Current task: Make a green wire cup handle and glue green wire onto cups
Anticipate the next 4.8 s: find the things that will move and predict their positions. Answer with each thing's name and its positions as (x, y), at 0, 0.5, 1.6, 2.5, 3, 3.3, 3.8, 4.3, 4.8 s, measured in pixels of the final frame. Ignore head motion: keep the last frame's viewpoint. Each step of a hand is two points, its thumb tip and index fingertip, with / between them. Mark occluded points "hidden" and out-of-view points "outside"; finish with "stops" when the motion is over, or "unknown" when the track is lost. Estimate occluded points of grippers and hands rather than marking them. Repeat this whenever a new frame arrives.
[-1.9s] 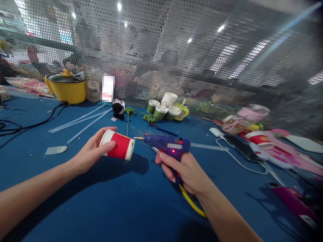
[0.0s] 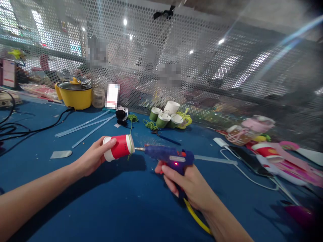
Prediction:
red and white paper cup: (119, 147) (123, 149) (130, 157) (131, 161) stops
blue hot glue gun: (171, 157) (174, 143) (171, 161) (168, 165) (164, 167) (162, 170) (170, 167) (164, 169) (166, 167)
left hand: (116, 139)/(117, 142) (124, 153)/(122, 144) (134, 159)/(133, 148) (135, 167)/(130, 147) (136, 165)/(130, 149) stops
right hand: (161, 164)/(159, 170) (167, 147)/(164, 151) (155, 166)/(158, 175) (153, 170)/(156, 180) (152, 175)/(154, 183) (151, 178)/(152, 181) (157, 174)/(158, 181) (153, 175)/(153, 175) (154, 175)/(155, 178)

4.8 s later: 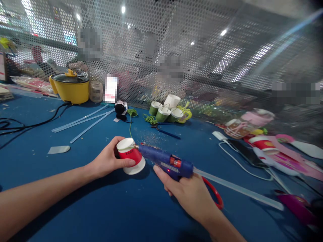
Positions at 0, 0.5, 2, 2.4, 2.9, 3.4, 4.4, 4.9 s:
blue hot glue gun: (167, 161) (168, 161) (169, 161) (167, 164) (167, 164) (169, 159) (170, 136) (172, 142)
right hand: (155, 169)/(156, 172) (155, 169)/(162, 182) (156, 168)/(166, 186) (155, 172)/(156, 177) (154, 171)/(162, 186) (156, 164)/(166, 181) (167, 134)/(173, 145) (136, 158)/(140, 155)

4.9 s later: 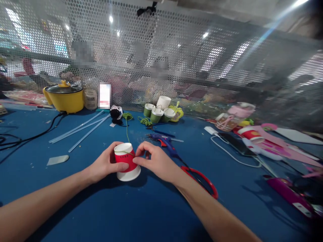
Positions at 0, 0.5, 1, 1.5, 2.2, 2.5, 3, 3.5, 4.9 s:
red and white paper cup: (126, 161) (127, 164) (128, 166) (128, 168) (129, 174) (128, 176) (128, 175) (128, 174) (125, 170)
long green wire strand with coiled end: (127, 127) (132, 129) (133, 130) (132, 131) (132, 133) (131, 132) (131, 132) (130, 133) (127, 132)
left hand: (129, 165)/(127, 148) (130, 170)/(129, 150) (131, 172)/(130, 152) (131, 175)/(131, 152) (128, 180)/(134, 156) (126, 179)/(135, 158) (126, 175)/(134, 154) (128, 176)/(134, 152) (123, 161)/(127, 152)
right hand: (133, 159)/(136, 156) (141, 153)/(142, 155) (142, 152)/(142, 157) (141, 153)/(141, 157) (140, 156)/(135, 157) (141, 156)/(136, 158) (140, 158)/(137, 159) (140, 157)/(136, 159) (140, 155)/(135, 156)

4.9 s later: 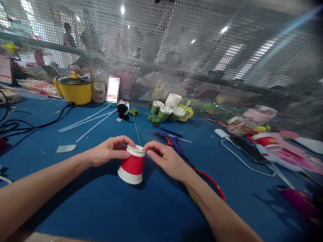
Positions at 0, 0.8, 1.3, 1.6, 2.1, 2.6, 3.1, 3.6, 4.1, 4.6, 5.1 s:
red and white paper cup: (133, 165) (133, 167) (133, 165) (132, 167) (132, 166) (133, 168) (135, 158) (135, 167) (133, 161) (133, 161) (132, 154)
blue hot glue gun: (173, 140) (173, 140) (173, 140) (173, 140) (173, 140) (173, 140) (173, 140) (173, 140) (173, 139) (177, 129) (172, 157)
left hand: (131, 155)/(135, 147) (136, 160)/(139, 145) (136, 161)/(140, 142) (138, 164)/(139, 146) (140, 163)/(136, 140) (139, 165)/(139, 142) (136, 155)/(135, 139) (133, 163)/(137, 149) (135, 159)/(134, 147) (136, 161)/(135, 147) (134, 150)/(132, 141)
right hand: (148, 151)/(143, 152) (147, 154)/(142, 155) (146, 154)/(142, 155) (145, 156)/(139, 158) (143, 155)/(138, 152) (144, 155)/(141, 153) (144, 151)/(145, 155) (139, 158)/(137, 162) (176, 137)/(177, 140) (172, 140)/(173, 142) (159, 164)/(161, 172)

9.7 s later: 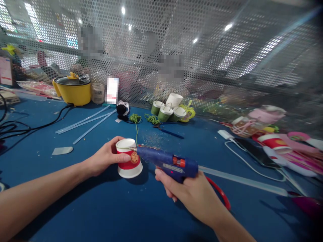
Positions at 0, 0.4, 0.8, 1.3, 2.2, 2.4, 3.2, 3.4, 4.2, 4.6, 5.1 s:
red and white paper cup: (129, 159) (129, 158) (129, 158) (130, 158) (130, 163) (130, 169) (130, 171) (130, 171) (130, 176) (130, 181) (129, 185)
blue hot glue gun: (170, 163) (173, 160) (173, 158) (173, 149) (177, 147) stops
long green wire strand with coiled end: (137, 128) (137, 128) (137, 128) (137, 128) (137, 128) (135, 130) (137, 132) (137, 132) stops
left hand: (131, 157)/(130, 144) (131, 156)/(130, 144) (131, 157)/(130, 144) (131, 157)/(130, 144) (131, 161)/(131, 149) (130, 166)/(134, 152) (132, 169)/(134, 156) (132, 171)/(134, 156) (131, 174)/(138, 159) (129, 177)/(138, 163) (127, 175)/(142, 165)
right hand: (158, 169)/(161, 179) (159, 167)/(162, 178) (160, 163)/(163, 176) (161, 157)/(162, 164) (147, 153)/(147, 150) (138, 159)/(142, 160) (148, 157)/(152, 163) (147, 157)/(151, 163) (146, 158)/(149, 164) (146, 159)/(140, 160) (144, 160)/(141, 165)

